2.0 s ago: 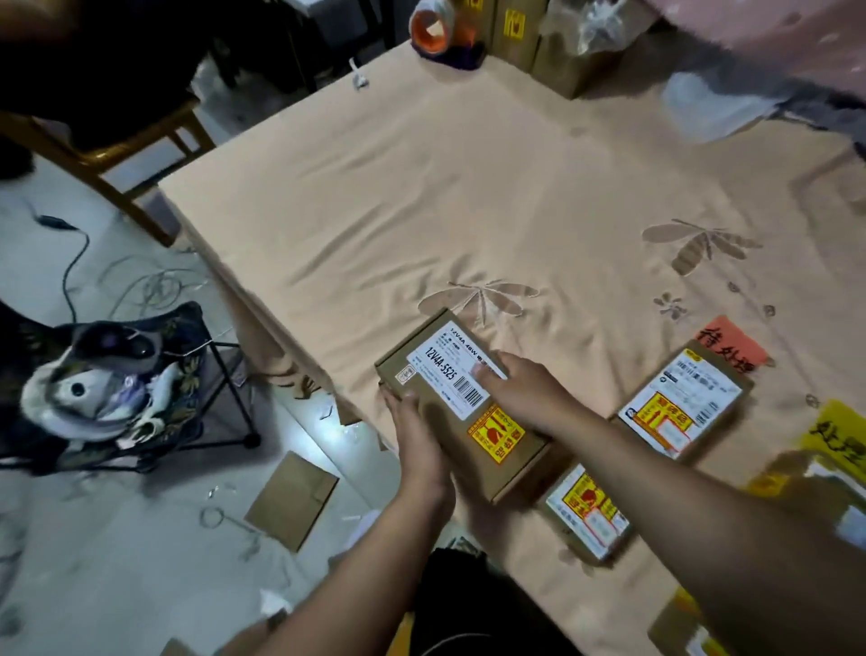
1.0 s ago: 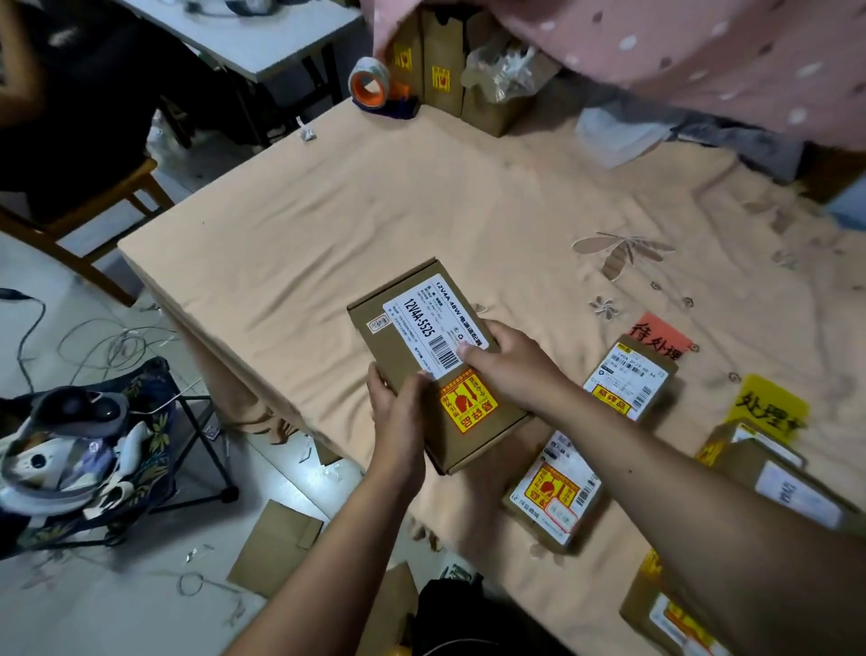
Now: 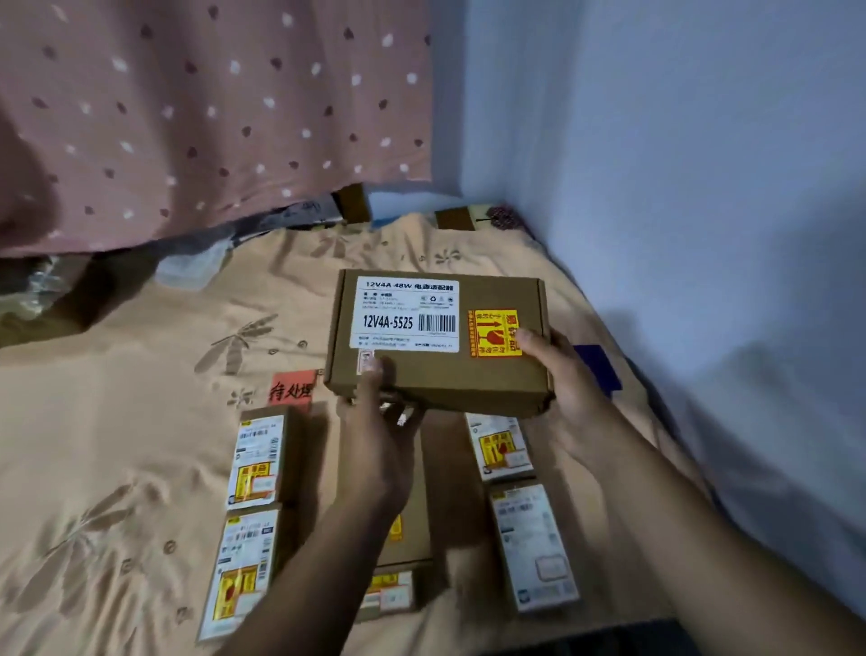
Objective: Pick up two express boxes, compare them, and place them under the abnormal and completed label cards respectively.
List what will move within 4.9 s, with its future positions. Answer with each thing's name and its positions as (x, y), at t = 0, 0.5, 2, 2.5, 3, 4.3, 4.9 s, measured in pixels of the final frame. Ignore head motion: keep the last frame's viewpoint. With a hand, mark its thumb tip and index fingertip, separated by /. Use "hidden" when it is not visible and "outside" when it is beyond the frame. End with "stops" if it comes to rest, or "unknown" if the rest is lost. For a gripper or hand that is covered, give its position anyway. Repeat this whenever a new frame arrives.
brown cardboard power adapter box: (440, 338) (502, 346) (424, 309) (420, 321) (416, 331) (376, 365) (374, 340)
brown cardboard power adapter box: hidden hidden (391, 400) (338, 373) (281, 344) (312, 304) (318, 302)
left hand: (386, 360)/(375, 358) (398, 360)/(447, 359) (303, 357)/(335, 370) unknown
right hand: (515, 335)/(505, 323) (598, 326)/(564, 306) (477, 283)/(479, 269) unknown

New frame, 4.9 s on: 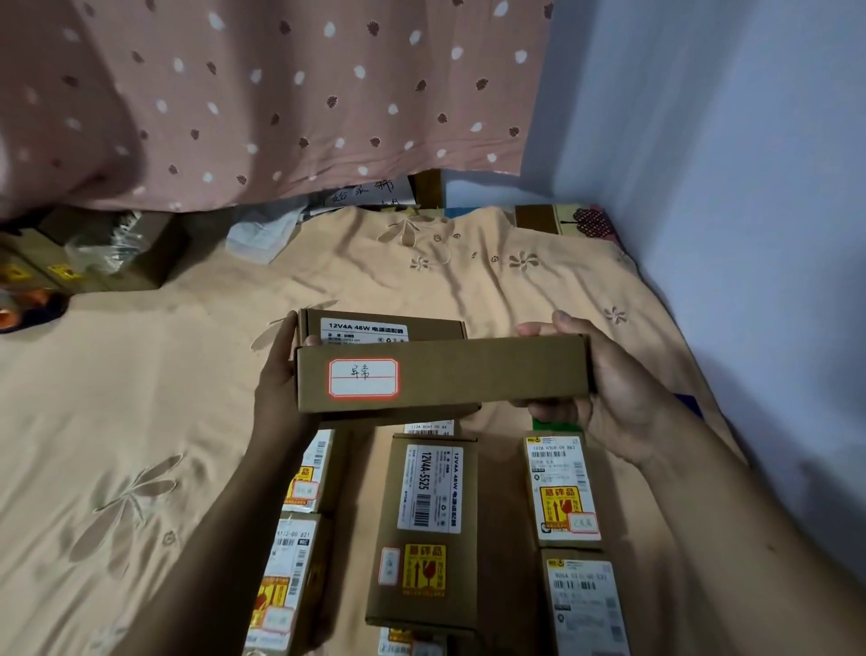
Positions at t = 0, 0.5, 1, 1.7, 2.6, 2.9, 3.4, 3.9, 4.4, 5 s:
brown cardboard power adapter box: (444, 372) (452, 392) (632, 424) (681, 497) (657, 480) stops
brown cardboard power adapter box: (389, 323) (394, 321) (498, 385) (562, 372) (606, 405) (582, 416) (533, 416) (523, 426) (574, 443) (755, 593)
right hand: (551, 317)/(511, 334) (576, 387)/(549, 360) (785, 496)/(768, 458) (782, 528)/(771, 534) (773, 454)/(774, 439) (697, 390)/(693, 351) (746, 359)/(652, 330) (717, 431)/(699, 314) (754, 447)/(733, 377) (839, 608)/(842, 570)

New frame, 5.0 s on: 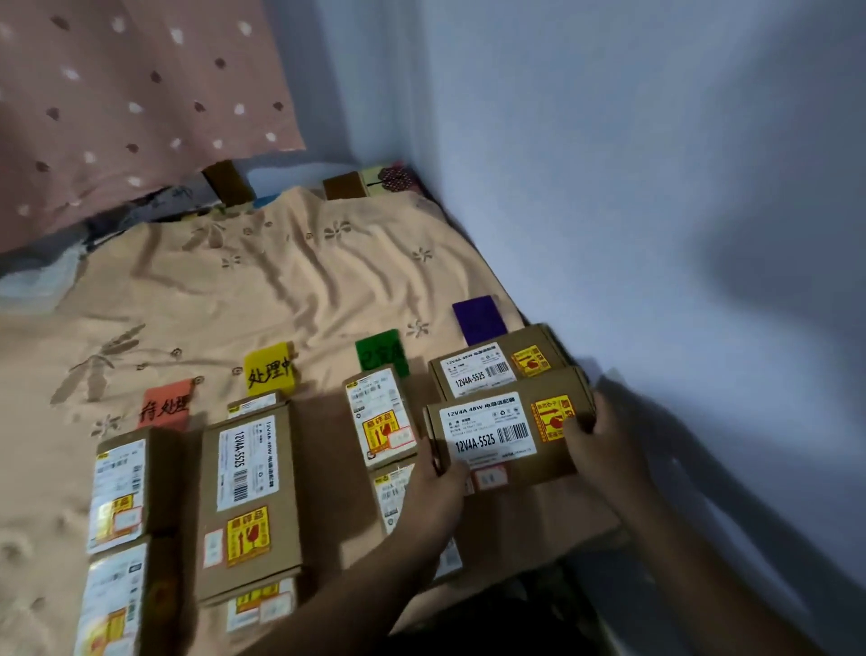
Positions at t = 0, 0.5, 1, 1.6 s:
brown cardboard power adapter box: (511, 433) (530, 446) (528, 445) (533, 441)
left hand: (460, 464)/(464, 434) (472, 432)/(492, 449) (474, 438)/(500, 447) (473, 419)/(494, 425)
right hand: (566, 418)/(570, 390) (566, 435)/(602, 397) (549, 429)/(584, 394) (543, 429)/(575, 391)

